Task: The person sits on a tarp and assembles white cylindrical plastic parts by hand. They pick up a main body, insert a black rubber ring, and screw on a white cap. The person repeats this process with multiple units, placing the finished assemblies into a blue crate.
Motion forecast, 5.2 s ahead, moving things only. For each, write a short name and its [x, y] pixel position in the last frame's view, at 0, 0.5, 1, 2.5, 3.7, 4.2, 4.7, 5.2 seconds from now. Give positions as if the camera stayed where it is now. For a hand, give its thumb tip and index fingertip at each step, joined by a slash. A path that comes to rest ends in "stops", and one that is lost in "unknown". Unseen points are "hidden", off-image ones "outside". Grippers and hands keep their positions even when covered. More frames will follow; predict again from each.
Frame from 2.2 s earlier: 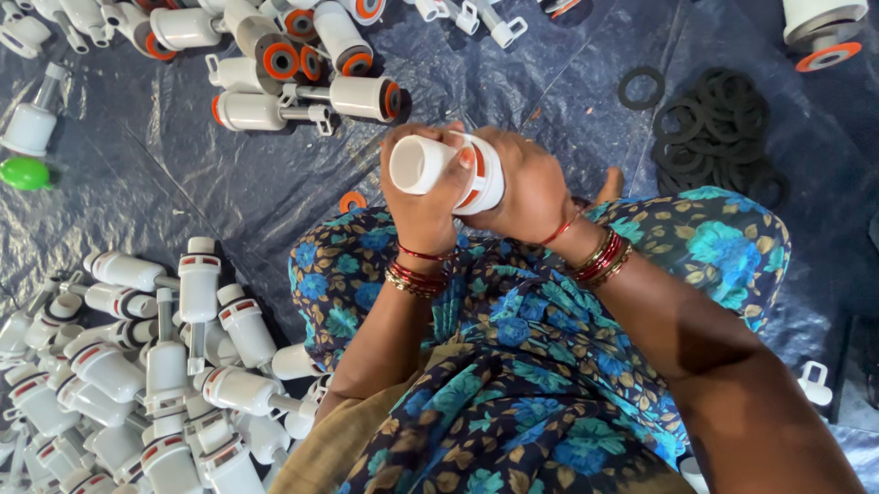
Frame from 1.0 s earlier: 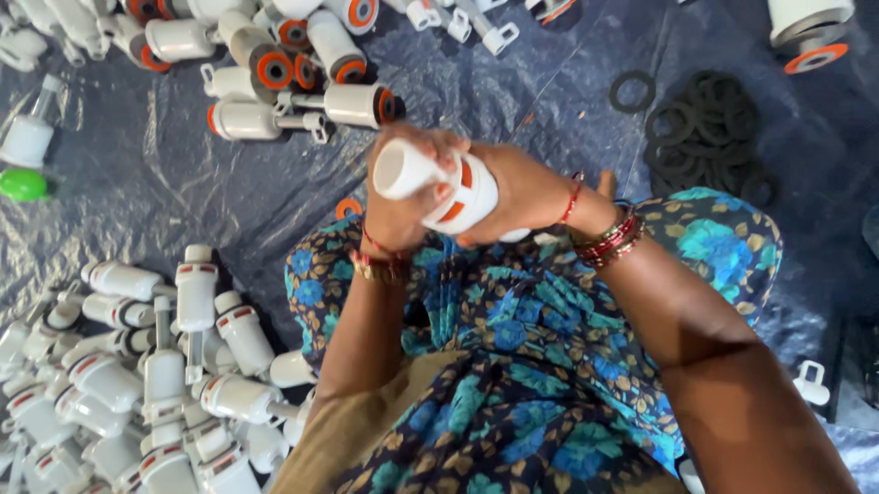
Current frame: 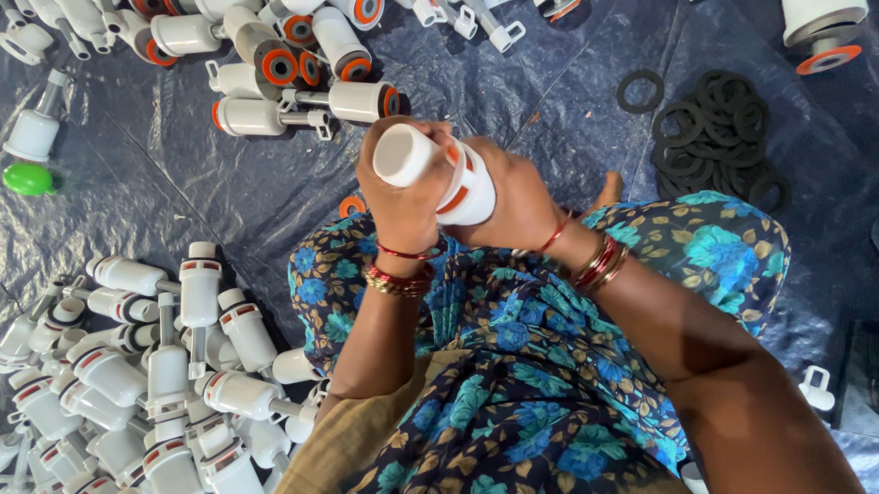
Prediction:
white valve assembly with slotted cap: [439, 173] [429, 165] [435, 211] [444, 167] [436, 164] [437, 200] [440, 167] [480, 158]
left hand: [441, 159]/[425, 134] [435, 146]/[397, 127] [464, 213]/[435, 185] [452, 154]/[426, 129] [439, 146]/[417, 127] [459, 196]/[429, 167] [474, 163]/[452, 141] [515, 173]/[479, 132]
right hand: [445, 222]/[452, 149] [449, 195]/[465, 131] [457, 260]/[448, 186] [446, 199]/[479, 133] [450, 201]/[477, 127] [443, 229]/[472, 169] [512, 182]/[497, 112] [639, 101]/[650, 91]

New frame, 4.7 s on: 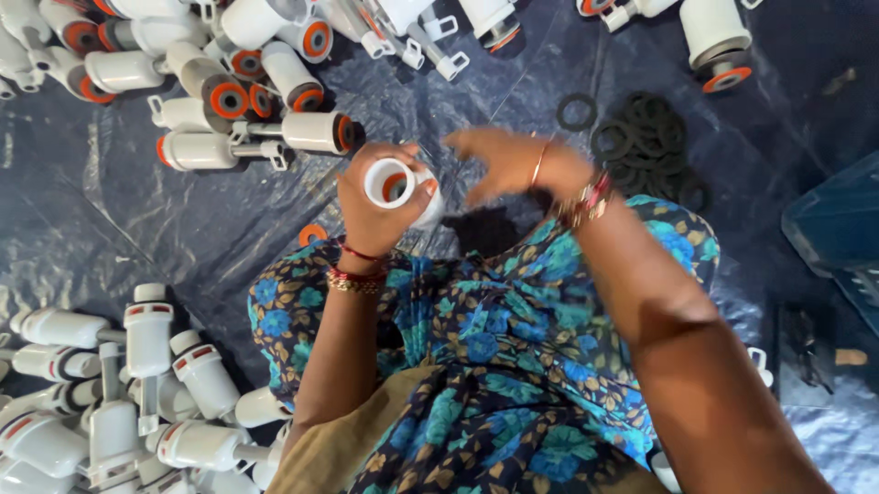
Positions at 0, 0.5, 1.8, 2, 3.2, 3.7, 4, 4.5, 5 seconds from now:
white valve assembly with slotted cap: [400, 189] [437, 179] [456, 142] [450, 142] hidden hidden hidden hidden hidden
black rubber ring: [575, 111] hidden [441, 154] [431, 155] hidden hidden hidden hidden hidden
white valve body with orange seal: [202, 151] [202, 151] [202, 151] [202, 151] [202, 151] [220, 160] [318, 175] [433, 168] [429, 173]
left hand: [431, 183]/[409, 164] [471, 191]/[434, 154] [442, 164]/[436, 128] [424, 165]/[397, 122] [258, 177]/[247, 166] [307, 178]/[304, 168] [202, 221]/[208, 211] [321, 185]/[329, 175] [390, 184]/[376, 166]
right hand: [469, 200]/[449, 136] [576, 121]/[584, 112] [460, 160]/[459, 120] [463, 159]/[460, 124] [483, 156]/[486, 127] [481, 156]/[484, 129] [457, 170]/[458, 128] [460, 206]/[461, 120] [443, 212]/[440, 146]

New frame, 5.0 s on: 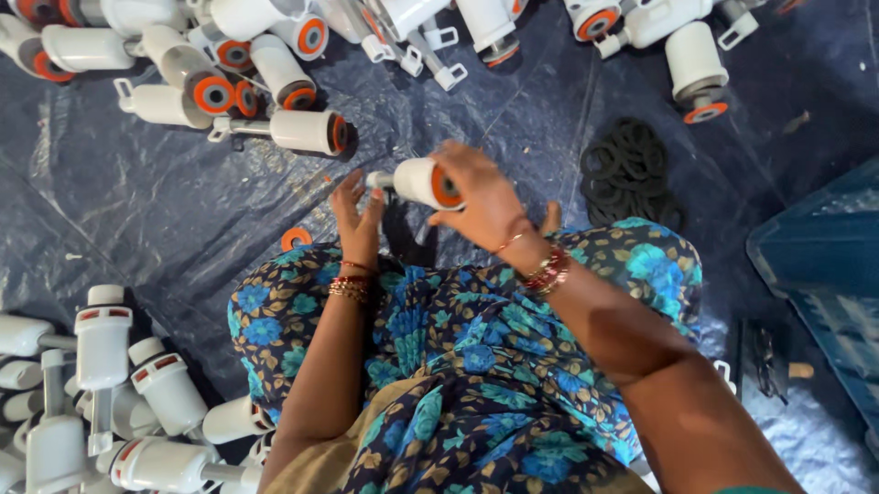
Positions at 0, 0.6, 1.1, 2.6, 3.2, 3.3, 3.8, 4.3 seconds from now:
white valve body with orange seal: [424, 181] [400, 183] [376, 165] [355, 150] [343, 144] [346, 146] [345, 155] [342, 146]
small white plastic clips: [724, 376] [724, 376] [724, 376] [724, 376] outside outside outside outside
left hand: [377, 189]/[362, 171] [429, 230]/[401, 192] [354, 217]/[350, 207] [338, 202]/[327, 185] [327, 188]/[319, 173] stops
right hand: [433, 221]/[435, 155] [425, 214]/[402, 182] [376, 240]/[341, 192] [620, 448]/[640, 429] [673, 486]/outside outside [592, 482]/[619, 490] [701, 477]/[743, 492]

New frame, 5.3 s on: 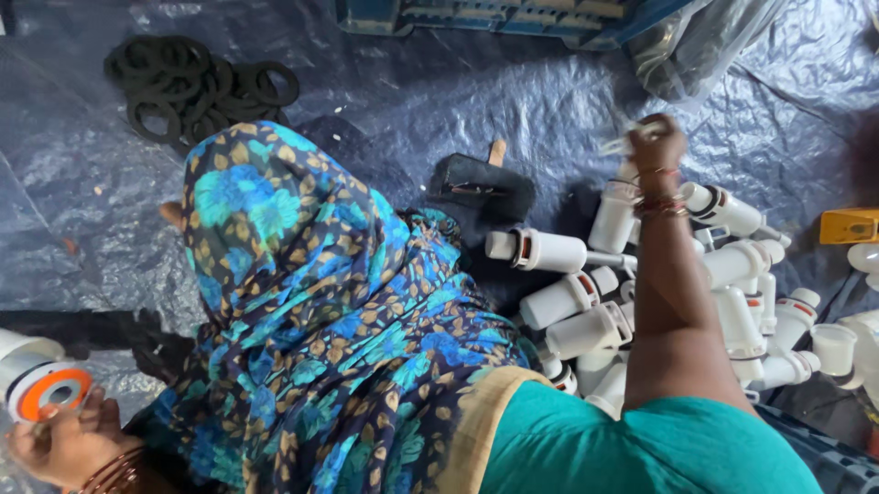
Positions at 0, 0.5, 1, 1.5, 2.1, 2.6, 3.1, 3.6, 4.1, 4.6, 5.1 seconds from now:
white valve body with orange seal: [27, 373] [35, 376] [15, 365] [32, 360] [31, 357] [32, 357] [43, 361] [74, 353] [80, 353] [71, 348] [50, 353]
blue plastic crate: [508, 19] [508, 19] [508, 19] outside outside outside outside stops
small white plastic clips: [632, 139] [658, 109] [593, 121] stops
small white plastic loop clip: hidden hidden hidden hidden [384, 30] [384, 30] hidden hidden hidden outside [625, 100]
left hand: [66, 407]/[35, 416] [44, 411]/[40, 399] [89, 397]/[49, 412] [99, 393]/[81, 402] [106, 390]/[82, 399] [107, 390]/[87, 398] [116, 398]/[95, 405] [159, 388]/[138, 394] [164, 382]/[148, 386] [152, 378]/[133, 382] [115, 387]/[97, 391]
right hand: [626, 135]/[634, 122] [634, 119]/[652, 106] [570, 94]/[611, 55] outside [481, 99]/[479, 86] [454, 99]/[478, 68] outside outside [439, 2]/[448, 9] outside [625, 86]/[648, 73]

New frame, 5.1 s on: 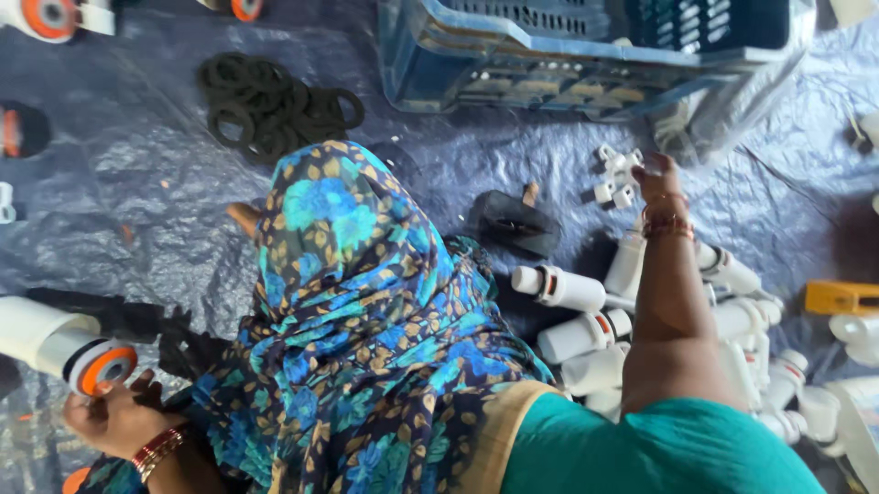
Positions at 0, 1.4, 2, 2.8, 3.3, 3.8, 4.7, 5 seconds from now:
white valve body with orange seal: [52, 340] [102, 282] [88, 260] [96, 254] [96, 260] [96, 263] [102, 269] [116, 265]
white slotted cap: hidden hidden [186, 250] [194, 254] [206, 265] [211, 276] [211, 286] [226, 283]
left hand: [110, 384]/[91, 386] [159, 316]/[138, 317] [150, 275]/[134, 260] [179, 270]/[158, 259] [194, 267]/[156, 261] [200, 274]/[160, 269] [201, 288]/[165, 280] [209, 289]/[178, 279]
right hand: [635, 151]/[655, 142] outside [175, 220]/[165, 227] [189, 239]/[158, 226] [199, 253]/[171, 239] [199, 278]/[171, 255] [201, 291]/[171, 268] [208, 286]/[188, 265]

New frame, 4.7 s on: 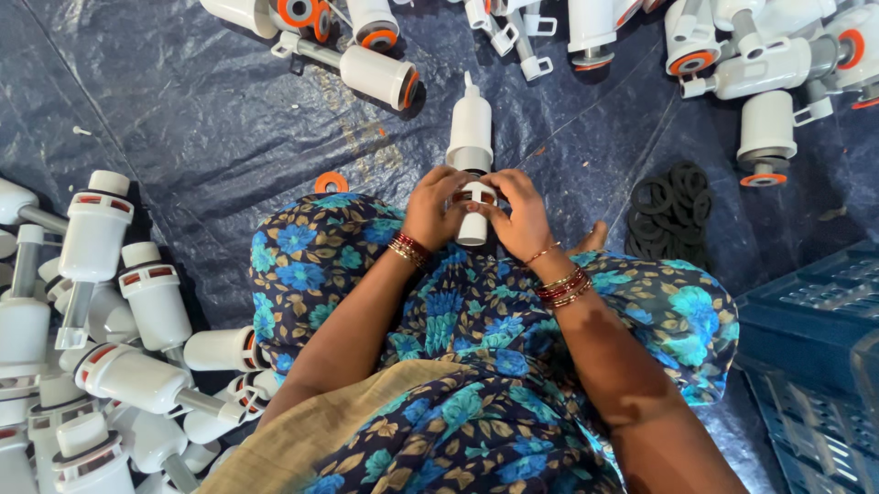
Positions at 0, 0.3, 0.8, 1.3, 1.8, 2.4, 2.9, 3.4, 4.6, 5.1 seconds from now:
white valve body with orange seal: [471, 134] [471, 140] [472, 127] [470, 125] [473, 135] [470, 134] [460, 153] [461, 154] [471, 129] [468, 128]
white slotted cap: [475, 211] [475, 219] [474, 203] [474, 196] [478, 217] [469, 215] [460, 241] [453, 228] [480, 194] [481, 193]
left hand: [467, 202]/[469, 177] [466, 207]/[469, 184] [472, 191]/[463, 175] [468, 189]/[460, 166] [469, 207]/[472, 182] [469, 203]/[468, 181] [461, 225]/[461, 209] [472, 212]/[450, 187] [471, 187]/[469, 164] [467, 190]/[462, 162]
right hand: [472, 207]/[486, 180] [471, 208]/[483, 187] [490, 195]/[493, 175] [491, 192]/[494, 167] [470, 208]/[485, 183] [475, 207]/[483, 181] [461, 228]/[468, 210] [464, 220]/[466, 197] [498, 184]/[498, 163] [500, 189]/[497, 169]

